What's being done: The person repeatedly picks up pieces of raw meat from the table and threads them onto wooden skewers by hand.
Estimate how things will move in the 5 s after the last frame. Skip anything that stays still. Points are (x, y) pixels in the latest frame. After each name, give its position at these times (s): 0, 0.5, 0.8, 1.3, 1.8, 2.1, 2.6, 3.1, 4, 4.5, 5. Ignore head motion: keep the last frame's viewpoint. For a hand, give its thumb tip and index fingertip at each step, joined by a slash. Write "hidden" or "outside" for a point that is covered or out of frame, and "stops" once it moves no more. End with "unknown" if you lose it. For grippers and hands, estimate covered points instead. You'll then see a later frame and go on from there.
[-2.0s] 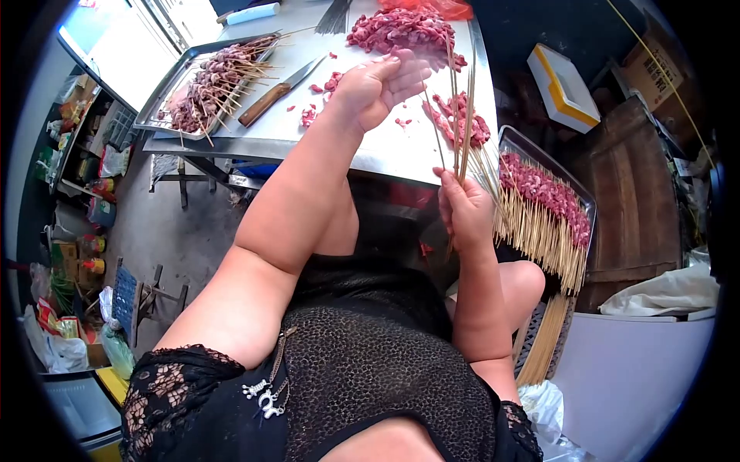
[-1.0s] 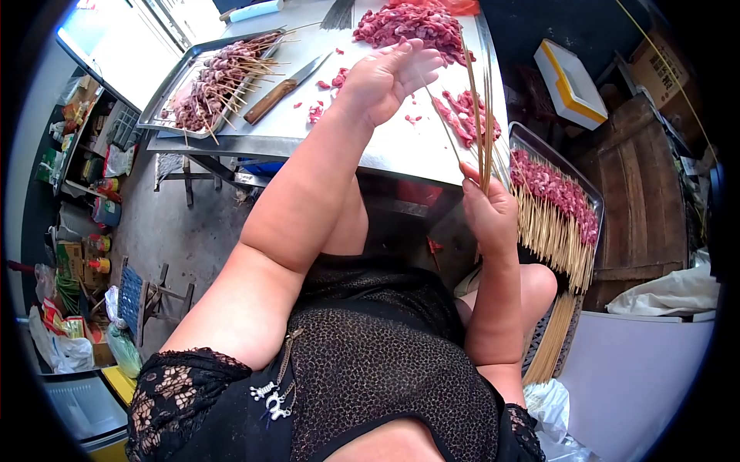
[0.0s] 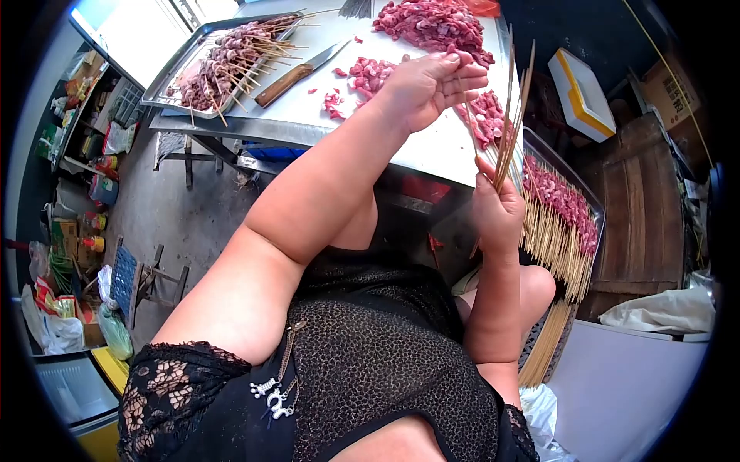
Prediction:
bunch of wooden skewers: (509, 139) (522, 130) (533, 130) (515, 140) (513, 141) (515, 138) (512, 141) stops
wooden skewer with meat: (472, 133) (481, 128) (494, 125) (471, 123) (468, 120) (468, 122) (466, 126) stops
piece of raw meat: (453, 53) (478, 78) (493, 104) (474, 129) (470, 129) stops
left hand: (450, 56)/(467, 59) (475, 80)/(493, 90) (498, 117)/(507, 126) (447, 50)/(459, 54) (442, 51)/(455, 56) (441, 47)/(450, 55) (438, 44)/(446, 54) (446, 57)/(453, 59) (406, 34)/(416, 36) (442, 56)/(450, 60) (440, 60)/(452, 62)
right hand: (479, 178)/(477, 161) (483, 170)/(480, 152) (497, 162)/(494, 143) (478, 178)/(478, 159) (478, 178)/(477, 161) (480, 179)/(477, 162) (475, 183)/(474, 166) stops

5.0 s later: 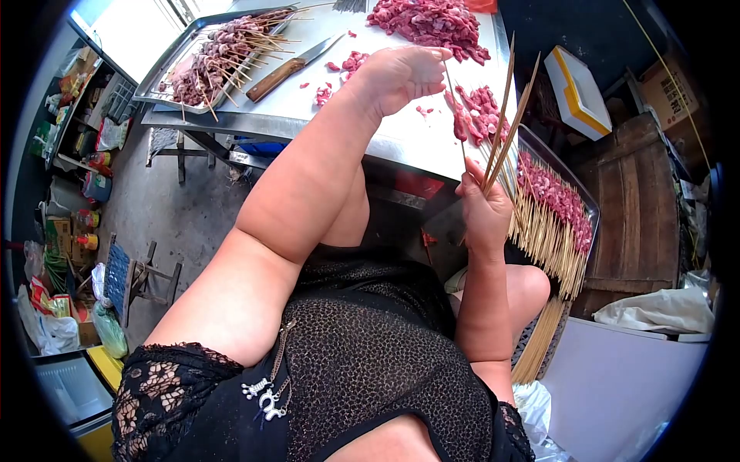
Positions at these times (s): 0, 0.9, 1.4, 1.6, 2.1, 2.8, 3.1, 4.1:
bunch of wooden skewers: (503, 139) (504, 142) (503, 141) (507, 142) (515, 142) (526, 236) outside hidden
wooden skewer with meat: (458, 122) (456, 123) (455, 124) (456, 124) (464, 123) (489, 221) hidden hidden
piece of raw meat: (460, 129) (457, 131) (456, 131) (457, 131) (465, 130) (490, 236) hidden hidden
left hand: (434, 54)/(447, 56) (435, 50)/(446, 54) (434, 52)/(445, 55) (426, 41)/(436, 48) (434, 46)/(437, 54) (465, 71)/(475, 70) (475, 91)/(481, 96) (453, 87)/(463, 87)
right hand: (467, 178)/(467, 162) (465, 179)/(460, 166) (465, 178)/(460, 165) (465, 178)/(460, 165) (470, 176)/(465, 163) (493, 286)/(493, 267) outside (399, 458)/(395, 459)

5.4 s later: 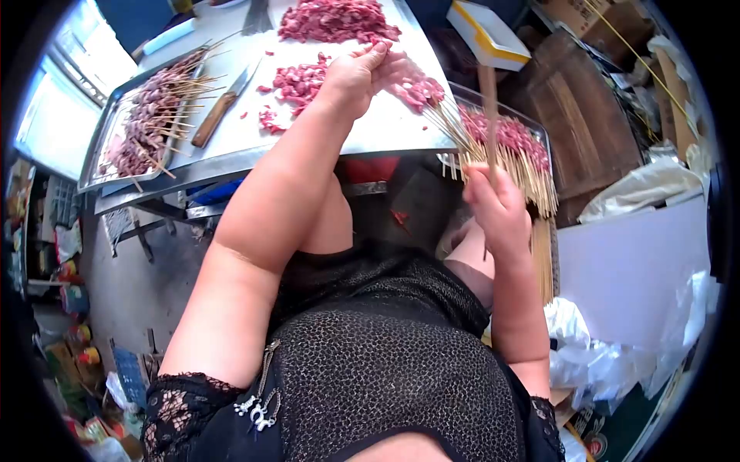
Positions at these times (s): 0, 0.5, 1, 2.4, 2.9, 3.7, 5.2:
bunch of wooden skewers: (490, 133) (400, 81) (416, 94) (430, 103) (426, 106) (425, 106) (451, 101)
wooden skewer with meat: hidden (356, 77) (378, 79) (387, 97) (384, 103) (389, 105) (409, 88)
piece of raw meat: hidden hidden hidden (392, 105) (389, 110) (394, 112) (415, 98)
left hand: (381, 44)/(394, 48) (294, 31)/(303, 27) (327, 26)/(336, 24) (277, 93)/(271, 92) (298, 61)/(295, 54) (337, 38)/(333, 33) (284, 101)/(280, 101)
right hand: (475, 175)/(467, 169) (405, 123)/(395, 114) (426, 130)/(420, 118) (425, 143)/(413, 138) (426, 146)/(414, 141) (427, 150)/(417, 139) (439, 140)/(428, 131)

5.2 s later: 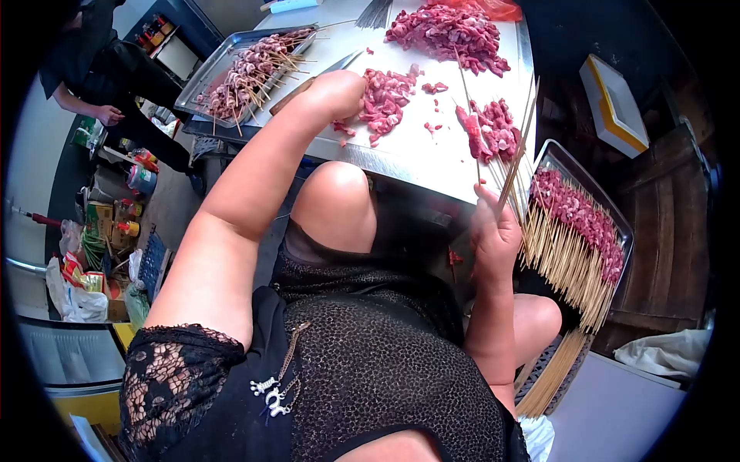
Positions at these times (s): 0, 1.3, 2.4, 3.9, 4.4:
bunch of wooden skewers: (515, 164) (501, 156) (498, 162) (486, 164) (495, 165)
wooden skewer with meat: (473, 133) (464, 143) (462, 146) (451, 142) (453, 145)
piece of raw meat: (475, 147) (467, 155) (466, 160) (455, 153) (457, 157)
left hand: (356, 104)/(353, 103) (423, 62)/(437, 68) (445, 78)/(458, 86) (424, 64)/(440, 66) (415, 57)/(431, 59)
right hand: (482, 203)/(477, 187) (482, 207)/(480, 193) (481, 211)/(479, 200) (468, 204)/(469, 191) (470, 210)/(466, 198)

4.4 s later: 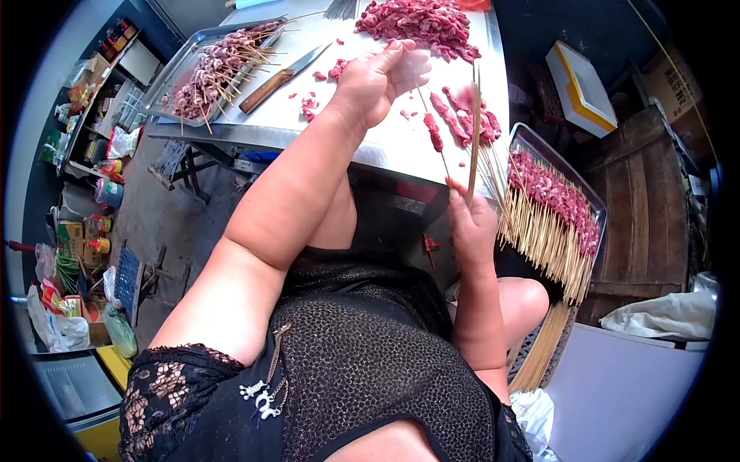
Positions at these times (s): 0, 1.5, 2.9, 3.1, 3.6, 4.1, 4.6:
wooden skewer with meat: (432, 131) (437, 109) (437, 129) (439, 131) (429, 127) (431, 123) (429, 117)
left hand: (395, 44)/(410, 47) (445, 72)/(457, 84) (398, 45)/(416, 47) (400, 51)/(416, 53) (403, 53)/(421, 53) (417, 59)/(439, 62) (406, 57)/(424, 59)
right hand: (453, 193)/(448, 182) (445, 176)/(439, 163) (456, 192)/(451, 181) (461, 191)/(458, 179) (446, 188)/(440, 178) (440, 188)/(428, 177) (445, 183)/(444, 167)

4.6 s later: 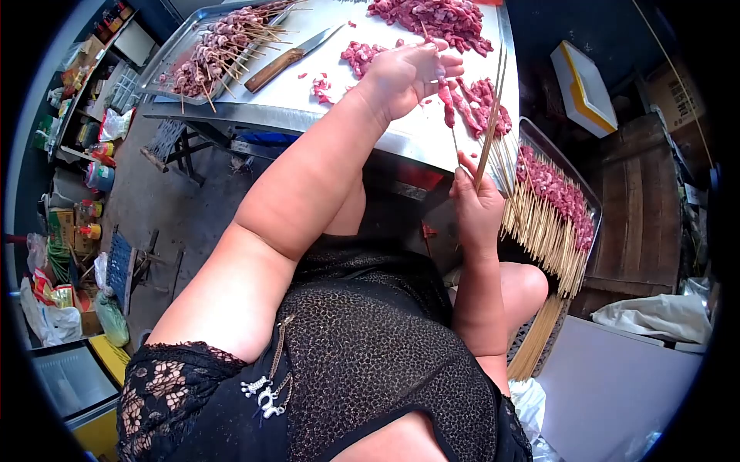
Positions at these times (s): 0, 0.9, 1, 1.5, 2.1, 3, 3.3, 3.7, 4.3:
bunch of wooden skewers: (489, 136) (556, 118) (557, 105) (512, 129) (478, 125) (480, 125) (490, 128) (510, 125) (499, 128)
wooden skewer with meat: (447, 106) (469, 114) stops
thin wooden skewer: hidden hidden hidden (487, 113) (451, 118) (457, 119) (465, 120) (474, 101) (464, 106)
small chunk of raw meat: hidden hidden hidden hidden (422, 36) (444, 50) (464, 83) (473, 92) (460, 96)
left hand: (429, 45)/(446, 48) (386, 31)/(388, 27) (417, 41)/(417, 33) (417, 58)/(406, 60) (427, 44)/(428, 41) (446, 52)/(445, 43) (460, 68)/(456, 52) (393, 30)/(390, 20) (387, 55)/(387, 53)
right hand: (460, 173)/(459, 156) (538, 169)/(539, 150) (520, 156)/(507, 135) (490, 167)/(470, 179) (468, 171)/(467, 159) (466, 165)/(466, 154) (472, 160)/(470, 146) (483, 164)/(480, 148) (477, 166)/(473, 152)

